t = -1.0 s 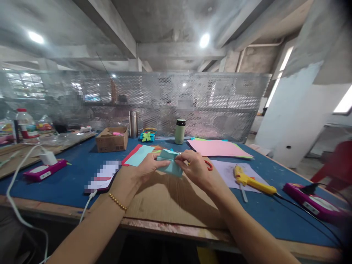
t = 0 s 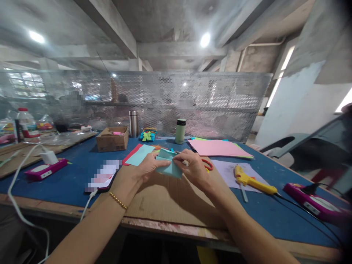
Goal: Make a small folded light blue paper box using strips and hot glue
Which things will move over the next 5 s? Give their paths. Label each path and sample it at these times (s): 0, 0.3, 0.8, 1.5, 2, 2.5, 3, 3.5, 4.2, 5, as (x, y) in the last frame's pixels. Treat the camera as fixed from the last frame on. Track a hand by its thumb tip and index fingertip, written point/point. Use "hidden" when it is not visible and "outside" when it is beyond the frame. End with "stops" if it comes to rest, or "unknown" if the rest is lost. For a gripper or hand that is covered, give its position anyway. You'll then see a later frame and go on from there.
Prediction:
folded light blue paper box: (170, 164) (169, 165) (166, 157) (169, 162) (171, 170) (170, 170) (169, 172) stops
left hand: (172, 163)/(171, 159) (172, 162)/(170, 157) (168, 155)/(167, 150) (167, 160)/(167, 153) (169, 167)/(170, 160) (168, 168)/(169, 163) (168, 165)/(167, 162) (168, 167)/(169, 165) (168, 169)/(168, 169) (168, 168)/(168, 169)
right hand: (176, 161)/(173, 164) (174, 161)/(171, 164) (182, 152)/(179, 152) (176, 164)/(175, 170) (176, 168)/(176, 175) (176, 171)/(175, 176) (175, 172)/(176, 177) (176, 172)/(181, 177) (177, 173)/(179, 178) (176, 174)/(176, 177)

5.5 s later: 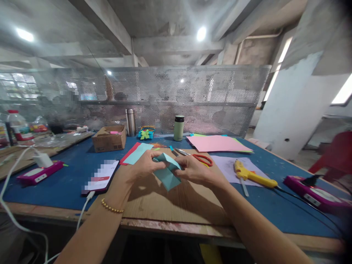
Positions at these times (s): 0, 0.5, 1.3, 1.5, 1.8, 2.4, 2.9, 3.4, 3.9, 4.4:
folded light blue paper box: (167, 171) (168, 172) (168, 169) (169, 169) (169, 168) (168, 159) stops
left hand: (167, 165)/(168, 167) (168, 167)/(169, 168) (167, 165)/(169, 165) (168, 164)/(169, 165) (169, 161)/(169, 161) (169, 153)/(166, 150) (168, 152)/(168, 150) (166, 150)/(165, 150) (167, 151)/(166, 152) (164, 146)/(164, 150)
right hand: (177, 174)/(177, 176) (178, 175)/(176, 177) (178, 175)/(175, 176) (179, 175)/(175, 177) (175, 171)/(174, 173) (176, 161)/(177, 161) (171, 161)/(173, 162) (171, 160)/(170, 159) (173, 159)/(173, 160) (172, 158)/(174, 161)

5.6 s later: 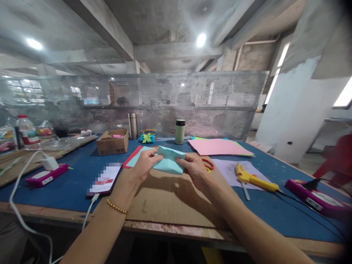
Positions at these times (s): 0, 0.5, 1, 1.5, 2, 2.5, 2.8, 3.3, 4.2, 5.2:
folded light blue paper box: (169, 161) (168, 161) (167, 162) (167, 164) (168, 164) (169, 165) (170, 167) (168, 168) (168, 172) (170, 170)
left hand: (165, 157)/(166, 155) (161, 157)/(166, 149) (161, 157)/(165, 151) (162, 158)/(167, 153) (164, 151)/(169, 153) (166, 162)/(171, 154) (167, 164)/(172, 156) (165, 159)/(164, 163) (168, 165)/(167, 169) (169, 164)/(170, 168)
right hand: (176, 161)/(182, 166) (178, 162)/(171, 153) (176, 159)/(170, 154) (177, 161)/(171, 155) (178, 161)/(171, 157) (178, 157)/(172, 157) (174, 162)/(178, 169) (173, 164)/(178, 169) (178, 156)/(179, 168) (171, 166)/(175, 172)

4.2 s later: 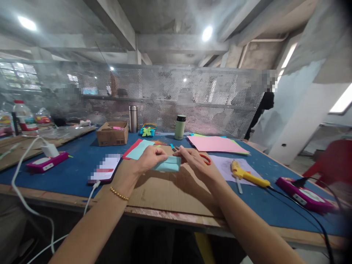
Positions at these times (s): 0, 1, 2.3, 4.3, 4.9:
right hand: (178, 149)/(179, 161) (171, 159)/(174, 165) (176, 162)/(178, 167) (172, 158)/(171, 152) (183, 193)/(186, 200)

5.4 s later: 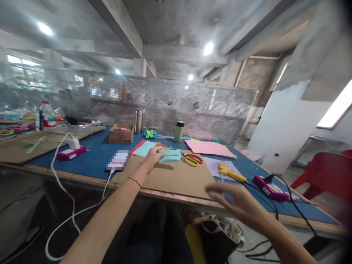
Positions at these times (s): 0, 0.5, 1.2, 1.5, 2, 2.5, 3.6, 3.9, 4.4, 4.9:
folded light blue paper box: (170, 155) (168, 159) (170, 157) (171, 157) (171, 159) (172, 153) (171, 152) (170, 150) (170, 147) (173, 148)
left hand: (167, 152)/(166, 154) (167, 154)/(167, 155) (169, 157)/(167, 158) (168, 154)/(166, 155) (168, 155)/(165, 157) (171, 156)/(170, 154) (171, 157)/(171, 159) (169, 155)/(171, 151) (167, 151)/(171, 146) (171, 153)/(175, 147)

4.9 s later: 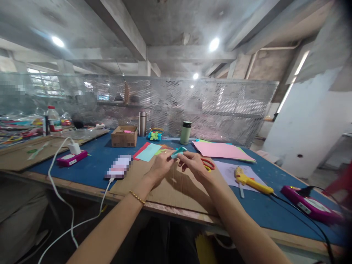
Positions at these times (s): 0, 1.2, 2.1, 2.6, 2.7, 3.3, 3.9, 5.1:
left hand: (176, 158)/(181, 151) (175, 159)/(181, 151) (177, 159)/(181, 152) (174, 156)/(177, 151) (175, 157)/(177, 152) (175, 154)/(177, 153) (168, 146)/(168, 152) (171, 154)/(172, 157)
right hand: (178, 155)/(177, 162) (178, 156)/(178, 160) (178, 155)/(179, 160) (178, 155)/(177, 156) (178, 154)/(177, 156) (178, 153)/(177, 155) (189, 149)/(187, 148) (186, 155)/(178, 149)

